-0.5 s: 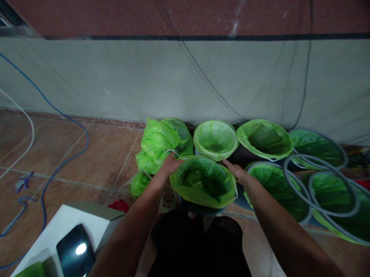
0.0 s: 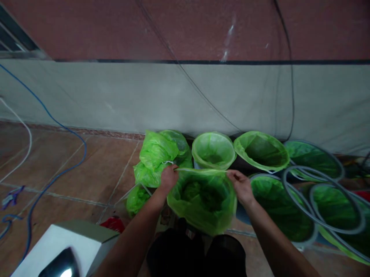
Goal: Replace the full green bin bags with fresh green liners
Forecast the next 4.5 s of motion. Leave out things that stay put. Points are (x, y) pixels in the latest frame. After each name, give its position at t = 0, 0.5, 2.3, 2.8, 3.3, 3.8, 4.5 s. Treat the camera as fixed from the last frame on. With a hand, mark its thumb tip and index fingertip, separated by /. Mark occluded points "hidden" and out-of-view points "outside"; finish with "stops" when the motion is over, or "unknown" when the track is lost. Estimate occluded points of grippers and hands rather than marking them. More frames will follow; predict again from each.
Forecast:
left hand: (177, 172)/(179, 171) (170, 189)/(170, 188) (181, 172)/(182, 164) (181, 169)/(179, 166) (180, 171)/(179, 167) (180, 174)/(182, 168) (185, 180)/(185, 171)
right hand: (226, 173)/(226, 172) (238, 183)/(234, 181) (226, 223)/(227, 226) (236, 224)/(233, 227) (237, 221)/(234, 221) stops

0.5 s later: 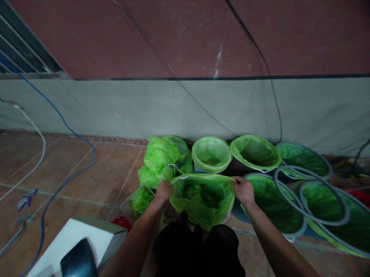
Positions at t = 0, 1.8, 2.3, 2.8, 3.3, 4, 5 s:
left hand: (172, 187)/(172, 187) (181, 171)/(182, 165) (181, 169)/(180, 166) (181, 171)/(180, 167) (180, 173)/(183, 168) (185, 179)/(186, 171) (186, 162)/(187, 158)
right hand: (233, 181)/(230, 180) (223, 218)/(224, 221) (232, 217)/(230, 221) (231, 213)/(230, 215) (231, 214)/(230, 216) (230, 214)/(230, 216) (240, 184)/(237, 186)

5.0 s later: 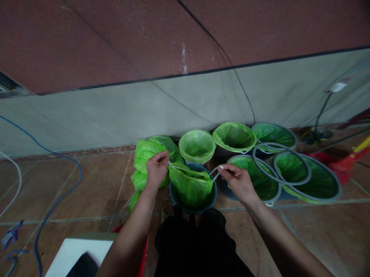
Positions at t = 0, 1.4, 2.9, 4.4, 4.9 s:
green drawstring bin bag: (191, 186) (191, 196) (188, 194) (195, 196) (196, 196)
left hand: (170, 158)/(170, 154) (191, 166)/(196, 171) unknown
right hand: (217, 168)/(217, 170) (211, 158)/(216, 158) (197, 184)/(195, 182) (200, 174)/(202, 179) (201, 176)/(203, 180)

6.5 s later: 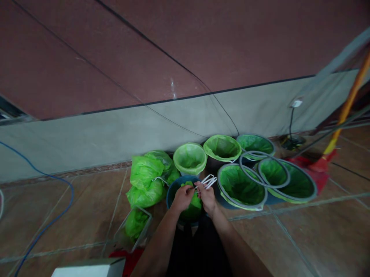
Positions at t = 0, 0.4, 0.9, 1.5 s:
right hand: (197, 181)/(195, 186) (193, 181)/(194, 180) (197, 187)/(194, 186) (198, 192)/(195, 191)

